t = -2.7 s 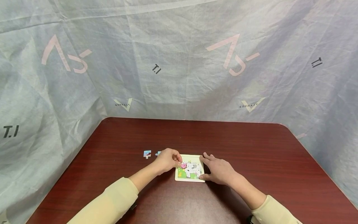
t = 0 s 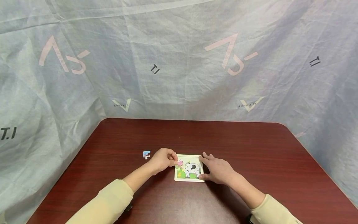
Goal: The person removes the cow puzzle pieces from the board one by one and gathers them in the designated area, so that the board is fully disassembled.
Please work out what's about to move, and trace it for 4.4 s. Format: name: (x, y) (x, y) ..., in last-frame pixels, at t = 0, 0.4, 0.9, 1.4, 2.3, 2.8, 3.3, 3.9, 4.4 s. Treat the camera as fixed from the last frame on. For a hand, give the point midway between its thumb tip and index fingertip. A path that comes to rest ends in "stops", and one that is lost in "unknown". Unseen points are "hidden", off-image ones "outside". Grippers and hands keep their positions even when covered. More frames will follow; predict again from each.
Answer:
pink cow face puzzle piece: (180, 164) (173, 163) (156, 165) (144, 165) stops
left hand: (179, 163) (174, 162) (157, 161) (143, 162) (143, 164) (149, 158) (174, 161) (189, 166) (190, 167)

